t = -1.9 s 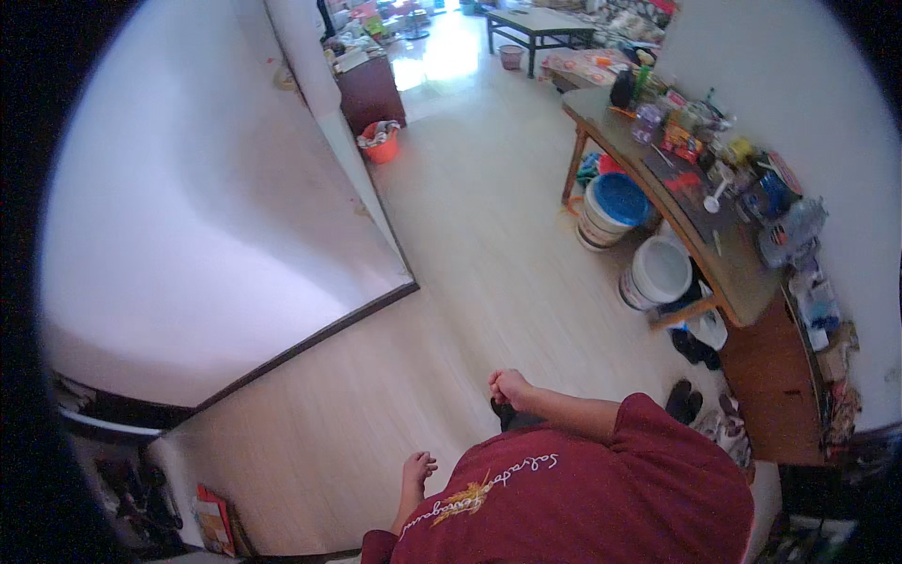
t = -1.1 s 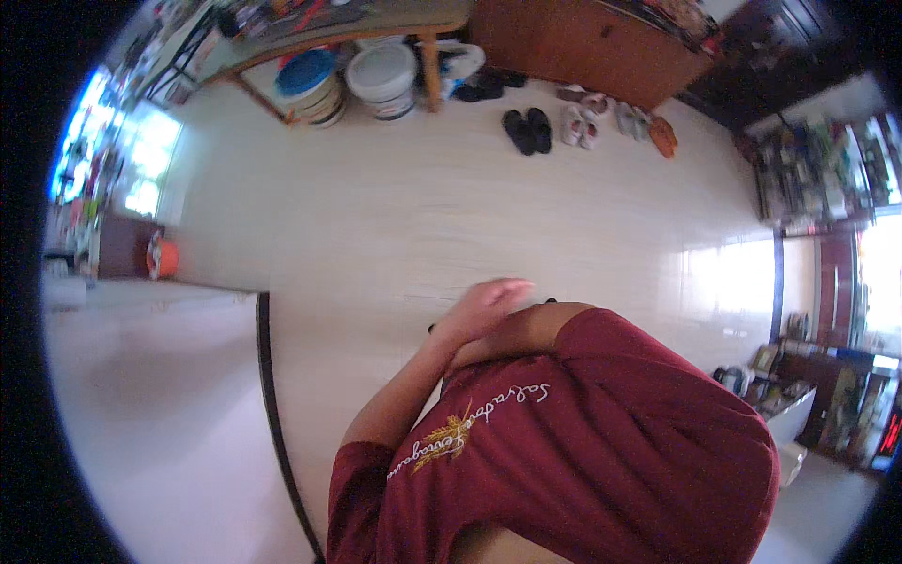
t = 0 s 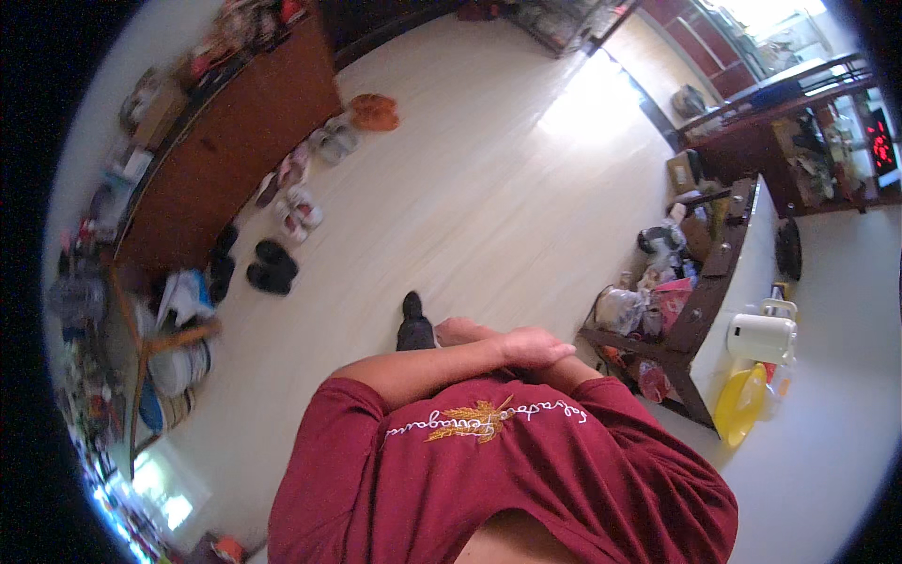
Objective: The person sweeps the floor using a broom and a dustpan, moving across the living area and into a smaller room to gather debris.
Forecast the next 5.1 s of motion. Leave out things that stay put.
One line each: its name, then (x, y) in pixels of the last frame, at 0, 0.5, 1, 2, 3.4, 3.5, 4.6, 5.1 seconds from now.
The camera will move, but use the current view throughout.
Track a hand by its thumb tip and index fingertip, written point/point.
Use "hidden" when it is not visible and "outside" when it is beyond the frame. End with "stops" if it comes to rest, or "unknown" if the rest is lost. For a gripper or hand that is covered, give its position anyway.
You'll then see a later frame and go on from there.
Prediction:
left hand: (572, 352)/(558, 355) (675, 242)/(657, 262) (710, 134)/(701, 147) (729, 59)/(730, 64) (655, 4)/(654, 6) (652, 2)/(651, 4) outside outside
right hand: (444, 338)/(449, 340) (540, 222)/(540, 230) (602, 117)/(599, 123) (684, 62)/(682, 63) (688, 33)/(687, 35) (687, 32)/(686, 35) outside outside

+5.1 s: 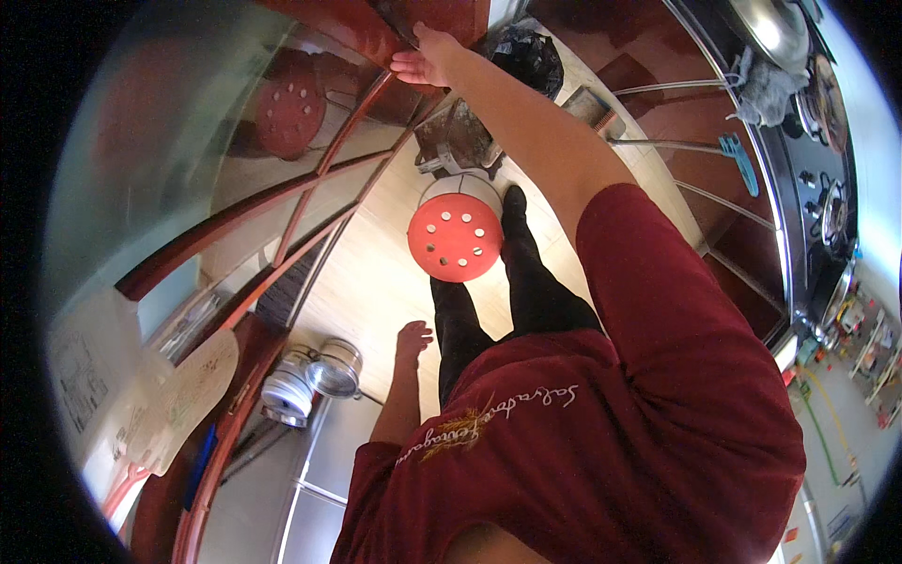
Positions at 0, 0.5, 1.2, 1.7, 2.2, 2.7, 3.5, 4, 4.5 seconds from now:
broom with metal handle: (448, 87) (557, 170) (581, 230) (609, 239) (621, 241) (619, 235) (576, 293) hidden hidden
rusty metal long-handled dustpan: (454, 140) (454, 140) (457, 142) (458, 141) (445, 161) (426, 278) (430, 408) (358, 357) (252, 315)
left hand: (423, 323)/(425, 321) (453, 241)/(455, 235) (446, 154)/(424, 141) (412, 166)/(398, 159) (370, 247)/(351, 221) (377, 471)/(356, 454) (432, 488)/(426, 483) (342, 460)/(342, 451) (244, 403)/(248, 400)
right hand: (420, 28)/(415, 36) (612, 188)/(600, 191) (608, 267)/(598, 265) (657, 312)/(655, 300) (658, 294)/(657, 289) (651, 288)/(659, 287) (616, 347)/(621, 348) (480, 344)/(486, 340) (331, 331)/(336, 326)

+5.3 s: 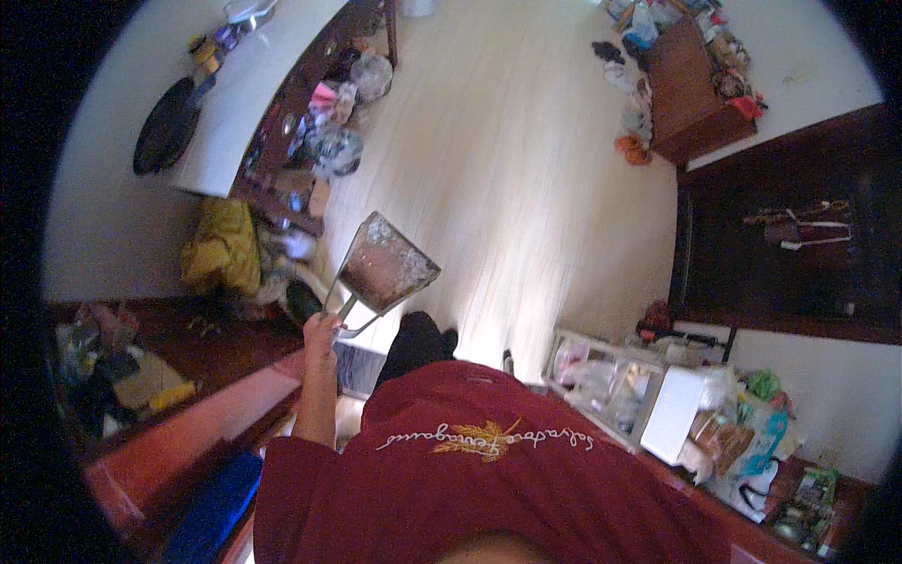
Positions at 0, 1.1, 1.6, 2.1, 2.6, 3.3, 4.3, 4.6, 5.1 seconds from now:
broom with metal handle: (509, 364) (556, 66) (572, 15) outside outside outside outside outside outside
rusty metal long-handled dustpan: (381, 268) (427, 44) outside outside outside outside outside outside hidden
left hand: (330, 319)/(332, 321) (397, 48)/(398, 52) outside outside outside outside outside outside outside
right hand: (561, 399)/(565, 402) (570, 88)/(572, 92) (577, 23)/(581, 30) (591, 4)/(593, 7) outside outside outside outside outside

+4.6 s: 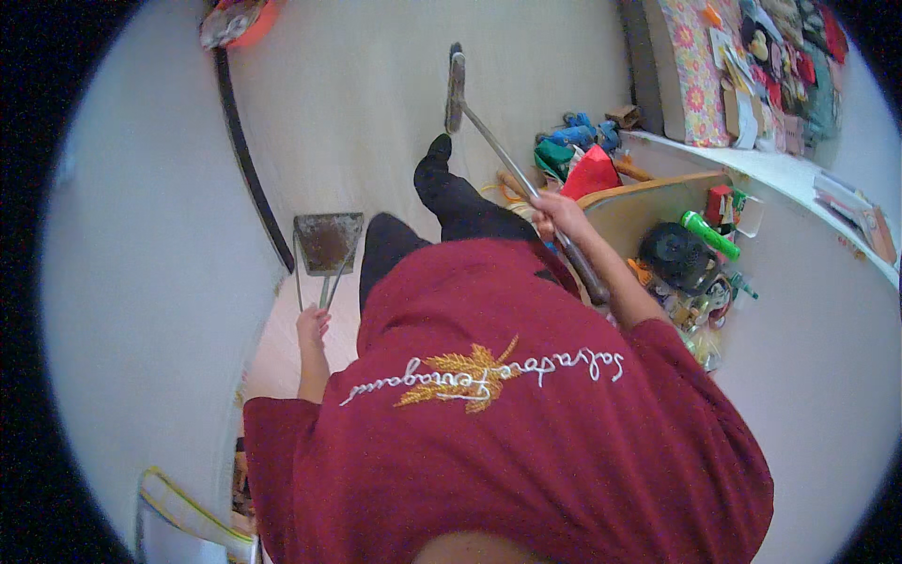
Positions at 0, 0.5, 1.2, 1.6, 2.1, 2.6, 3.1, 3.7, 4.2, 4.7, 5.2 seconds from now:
broom with metal handle: (505, 158) outside hidden hidden hidden hidden hidden hidden hidden hidden hidden
left hand: (315, 301)/(321, 303) (309, 89)/(311, 98) unknown
right hand: (536, 198)/(534, 204) outside/(545, 3) unknown

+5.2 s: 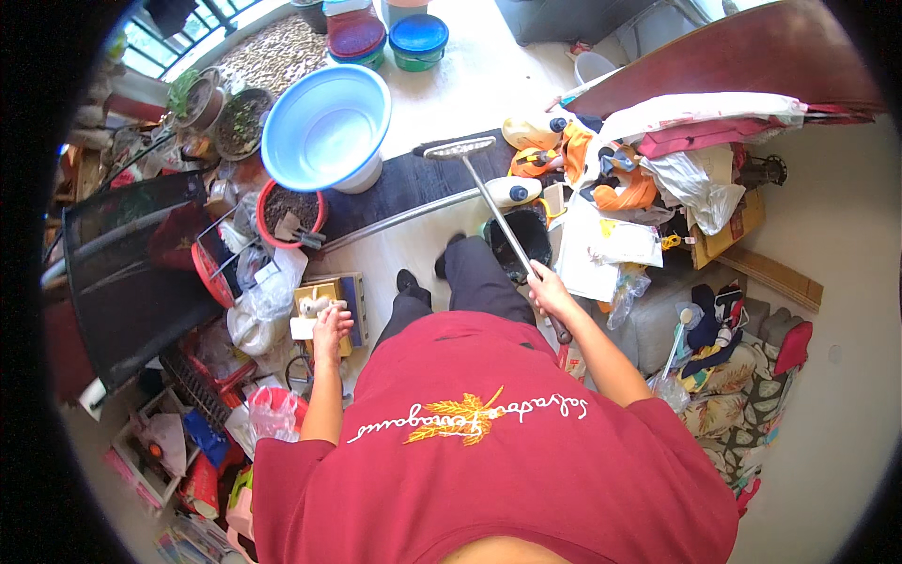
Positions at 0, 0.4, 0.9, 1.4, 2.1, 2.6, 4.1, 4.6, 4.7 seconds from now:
broom with metal handle: (496, 214) (522, 86) (533, 37) (489, 43) (478, 5) (492, 56) (491, 34) (484, 60) (483, 62)
left hand: (336, 312)/(341, 310) (365, 285)/(366, 288) (410, 211)/(415, 219) (383, 137)/(387, 144) (392, 176)/(396, 184) (397, 160)/(402, 167) (385, 159)/(389, 167) (398, 153)/(403, 160) (400, 151)/(405, 158)
right hand: (531, 278)/(533, 262) (543, 118)/(541, 117) (532, 52)/(531, 53) (499, 60)/(503, 67) (484, 17)/(487, 17) (515, 91)/(519, 85) (508, 66)/(513, 62) (515, 90)/(516, 86) (518, 95)/(519, 90)

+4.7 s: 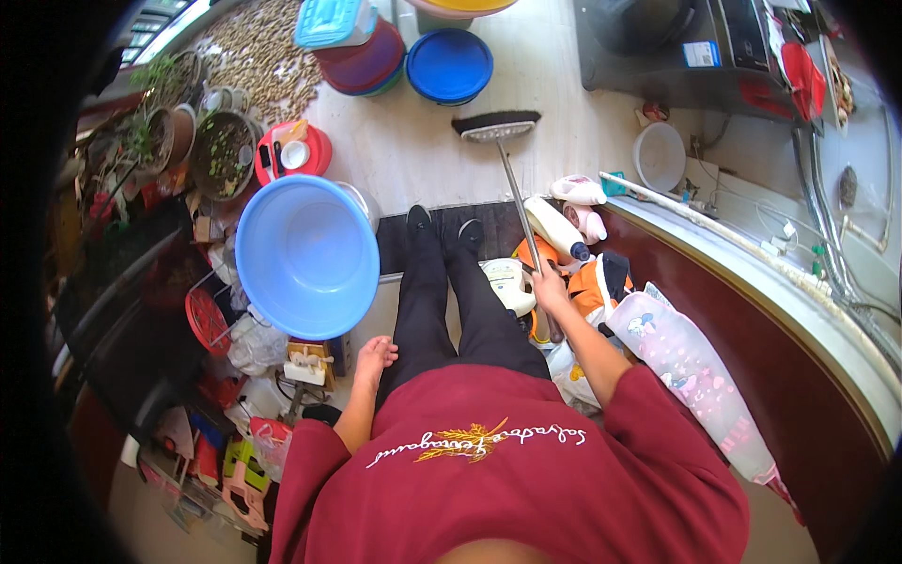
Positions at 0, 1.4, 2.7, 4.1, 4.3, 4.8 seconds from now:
broom with metal handle: (514, 190) (449, 206) (390, 161) (341, 130) (328, 110) (345, 145)
left hand: (385, 340)/(391, 340) (387, 354)/(393, 352) (402, 345)/(408, 342) (402, 352)/(409, 348) (414, 358)/(419, 354) (424, 355)/(429, 351)
right hand: (537, 276)/(543, 257) (529, 252)/(522, 232) (480, 164)/(470, 150) (395, 71)/(392, 73) (363, 55)/(366, 57) (363, 79)/(369, 77)

